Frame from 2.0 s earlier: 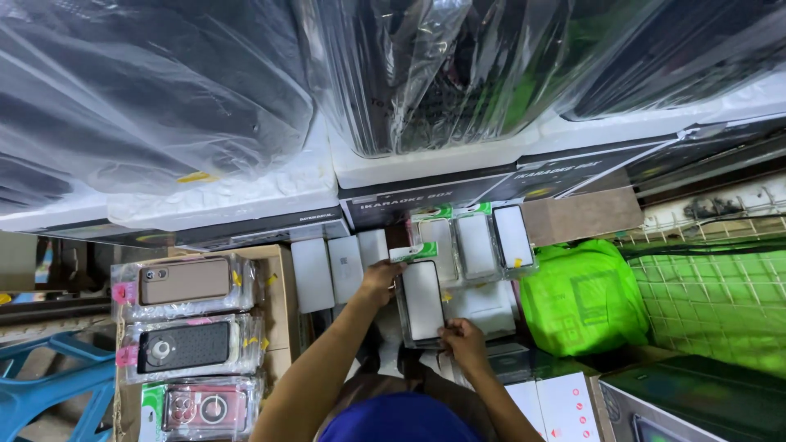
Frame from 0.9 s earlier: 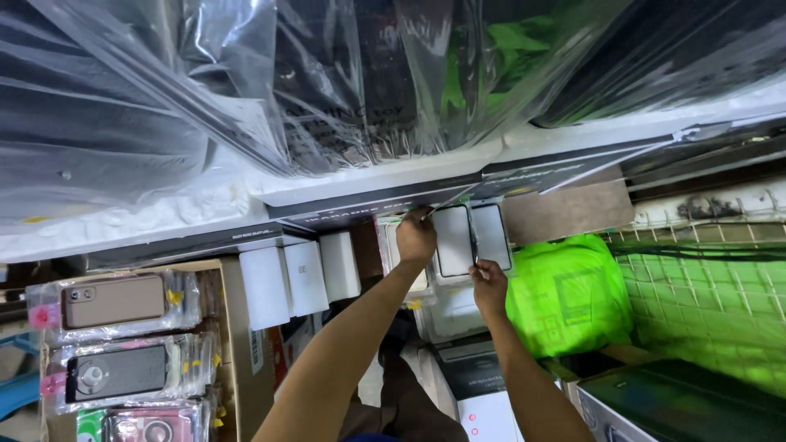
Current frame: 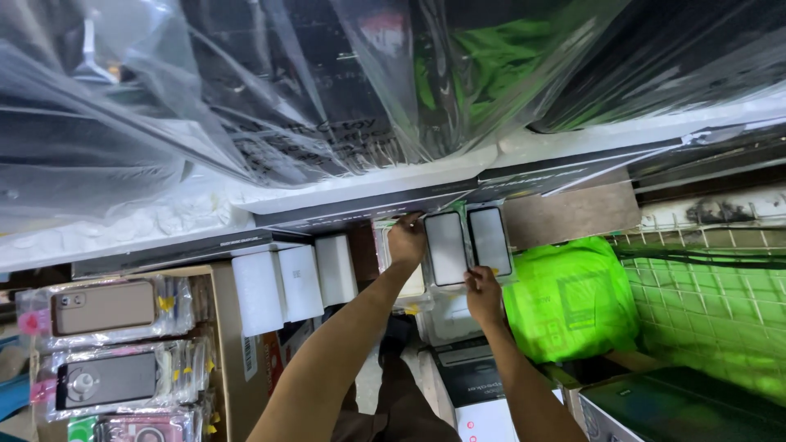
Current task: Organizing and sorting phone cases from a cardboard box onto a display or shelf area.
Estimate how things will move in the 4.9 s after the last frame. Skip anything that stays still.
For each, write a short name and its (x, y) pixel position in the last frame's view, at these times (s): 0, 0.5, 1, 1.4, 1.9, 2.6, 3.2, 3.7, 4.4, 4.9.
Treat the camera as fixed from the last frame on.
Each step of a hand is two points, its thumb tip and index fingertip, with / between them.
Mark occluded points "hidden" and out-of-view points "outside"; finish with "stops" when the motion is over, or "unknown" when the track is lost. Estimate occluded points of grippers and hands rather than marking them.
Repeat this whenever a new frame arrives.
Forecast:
clear ring phone case in plastic sleeve: (138, 431) (138, 431) (138, 431) (138, 431) (138, 431) (138, 431) (138, 431) outside outside (167, 428)
left hand: (418, 219)/(421, 212) (420, 225)/(423, 218) (407, 249)/(408, 236) (395, 274)/(371, 259) (400, 268)/(386, 265) (368, 349)/(360, 336) outside outside outside outside/(134, 434)
right hand: (464, 272)/(470, 269) (468, 277)/(471, 272) (463, 272)/(469, 270) (461, 270)/(476, 260) (449, 273)/(468, 253) (406, 303)/(412, 289) (291, 367)/(290, 356) (328, 369)/(328, 359) (345, 360)/(343, 353) (310, 342)/(317, 327)

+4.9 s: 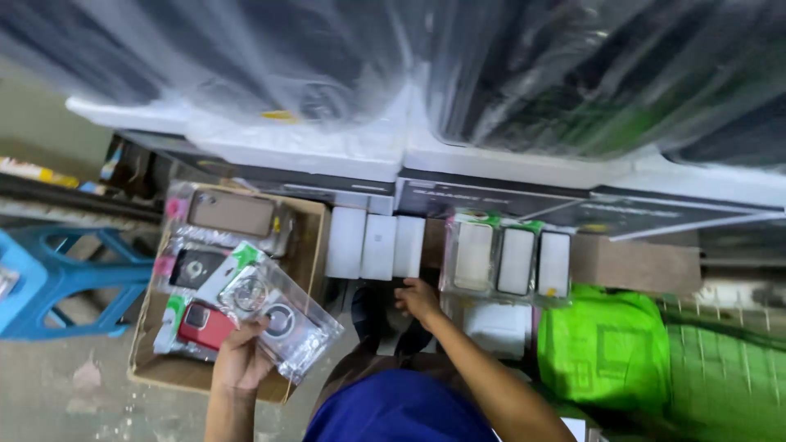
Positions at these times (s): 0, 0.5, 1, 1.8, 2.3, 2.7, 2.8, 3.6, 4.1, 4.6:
clear ring phone case in plastic sleeve: (273, 313) (322, 300) (328, 303) (426, 241) (447, 272) (437, 278) (443, 284) (452, 286) (447, 273) (449, 271)
white foam insert with small mark: (378, 247) (378, 247) (396, 246) (452, 263) (449, 275) (439, 280) (444, 287) (452, 288) (446, 274) (448, 271)
left hand: (260, 325)/(268, 301) (315, 304)/(324, 277) (317, 311)/(326, 282) (429, 267)/(442, 244) (443, 282)/(460, 265) (421, 267)/(448, 270) (418, 265)/(459, 277) (433, 268)/(470, 277) (450, 275)/(464, 262) (454, 273)/(466, 259)
right hand: (397, 289)/(402, 280) (391, 279)/(392, 276) (389, 274)/(400, 270) (466, 303)/(472, 292) (465, 314)/(472, 306) (460, 314)/(473, 292) (465, 305)/(482, 280) (460, 303)/(483, 276) (483, 308)/(495, 292) (474, 322)/(483, 303)

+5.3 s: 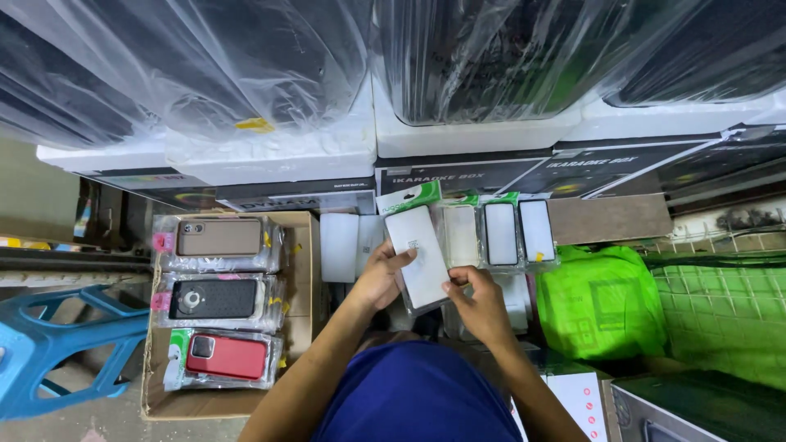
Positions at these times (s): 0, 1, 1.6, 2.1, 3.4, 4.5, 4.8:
clear ring phone case in plastic sleeve: (416, 254) (404, 250) (400, 251) (421, 252) (429, 258) (543, 217) (546, 214)
white foam insert with small mark: (418, 255) (410, 250) (405, 249) (426, 253) (431, 260) (543, 219) (546, 217)
left hand: (413, 251)/(419, 238) (398, 245)/(397, 231) (394, 242)/(395, 229) (420, 249)/(417, 231) (430, 249)/(433, 235) (555, 190)/(541, 191) (558, 186)/(549, 183)
right hand: (446, 284)/(453, 273) (437, 309)/(442, 290) (435, 320)/(432, 305) (451, 289)/(455, 277) (454, 299)/(456, 292) (558, 245)/(561, 247) (562, 238)/(559, 241)

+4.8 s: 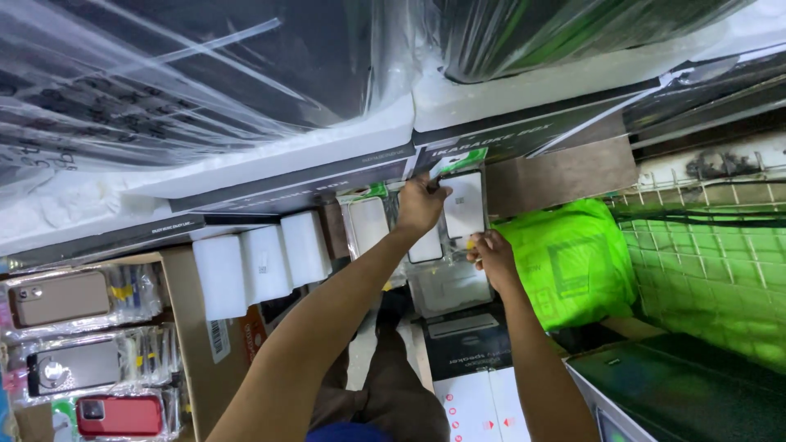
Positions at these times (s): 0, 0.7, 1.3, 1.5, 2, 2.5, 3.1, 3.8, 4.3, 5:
left hand: (449, 189)/(441, 186) (447, 194)/(436, 176) (447, 216)/(456, 196) (448, 252)/(465, 225) (461, 253)/(461, 236) (461, 251)/(463, 238) (423, 253)/(421, 241) (379, 316)/(374, 297) (379, 323)/(374, 301) (247, 385)/(241, 358)
right hand: (475, 235)/(473, 238) (480, 246)/(478, 252) (476, 239)/(474, 245) (476, 246)/(473, 245) (465, 254)/(472, 239) (469, 245)/(471, 243) (505, 241)/(507, 237) (438, 277)/(422, 282) (427, 279)/(418, 281) (324, 312)/(320, 315)

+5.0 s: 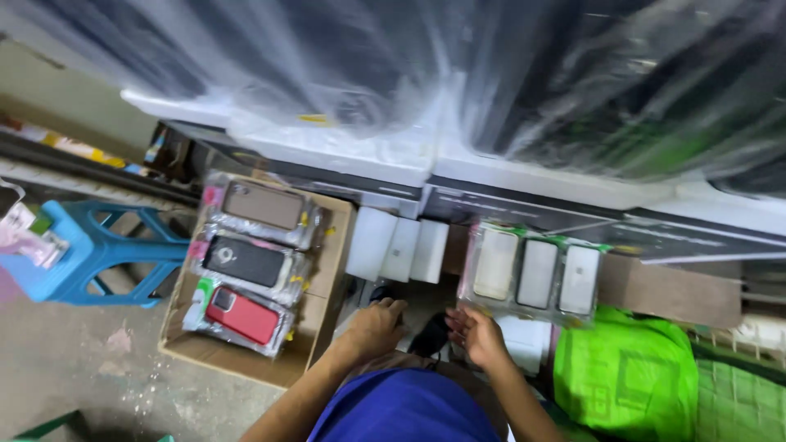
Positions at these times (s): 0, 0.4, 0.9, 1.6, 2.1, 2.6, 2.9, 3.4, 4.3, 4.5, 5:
red phone case in plastic sleeve: (242, 314) (242, 314) (242, 314) (247, 320) (253, 320) (217, 329) (231, 298) (344, 319) (329, 323) (328, 319) (350, 294)
plain white foam insert: (429, 250) (429, 250) (429, 250) (429, 250) (429, 250) (429, 250) (429, 250) (429, 250) (435, 251) (442, 251) (450, 256)
left hand: (405, 327)/(404, 303) (356, 330)/(353, 306) (266, 293)/(267, 287) (252, 317)/(198, 332) (233, 326)/(217, 337) (188, 330)/(189, 333) (213, 306)/(215, 290) (319, 325)/(332, 290) (303, 333)/(311, 300) (302, 329)/(310, 297) (325, 308)/(338, 277)
right hand: (465, 303)/(455, 304) (369, 243)/(374, 242) (391, 276)/(395, 270) (452, 318)/(449, 317) (458, 341)/(457, 339) (458, 341)/(457, 338) (445, 313)/(443, 310) (436, 274)/(439, 269) (427, 266)/(434, 264) (436, 268)/(440, 265) (447, 279)/(450, 269)

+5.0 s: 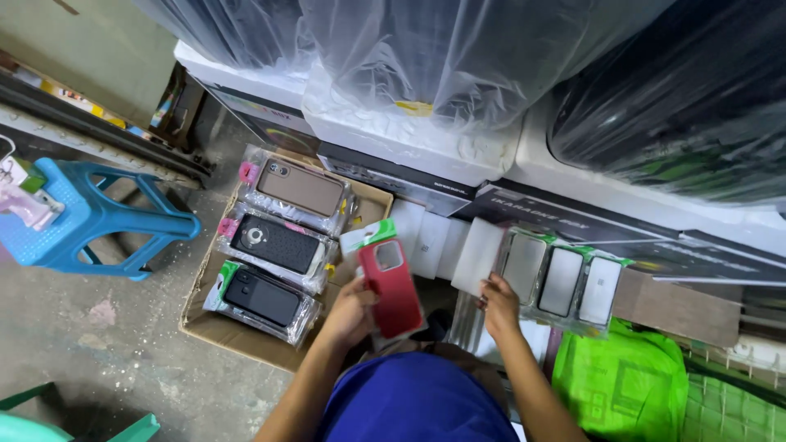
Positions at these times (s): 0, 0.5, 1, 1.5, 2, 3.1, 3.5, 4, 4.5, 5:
red phone case in plastic sleeve: (391, 287) (452, 261) (463, 270) (458, 285) (470, 310) (444, 275) (430, 277) (433, 286) (450, 269) (511, 270)
plain white foam insert: (478, 257) (472, 269) (474, 273) (464, 289) (475, 314) (447, 276) (431, 281) (435, 289) (454, 272) (523, 277)
left hand: (376, 301)/(390, 271) (450, 278)/(464, 256) (450, 284)/(465, 263) (442, 297)/(460, 276) (453, 319)/(481, 290) (434, 322)/(443, 276) (423, 301)/(428, 274) (429, 297)/(435, 276) (434, 258)/(461, 256) (492, 257)/(519, 258)
right hand: (483, 281)/(485, 271) (490, 296)/(492, 283) (486, 298)/(494, 289) (479, 300)/(488, 289) (498, 274)/(500, 266) (459, 315)/(458, 307) (451, 306)/(454, 293) (454, 315)/(461, 301) (478, 321)/(484, 305) (560, 336)/(564, 316)

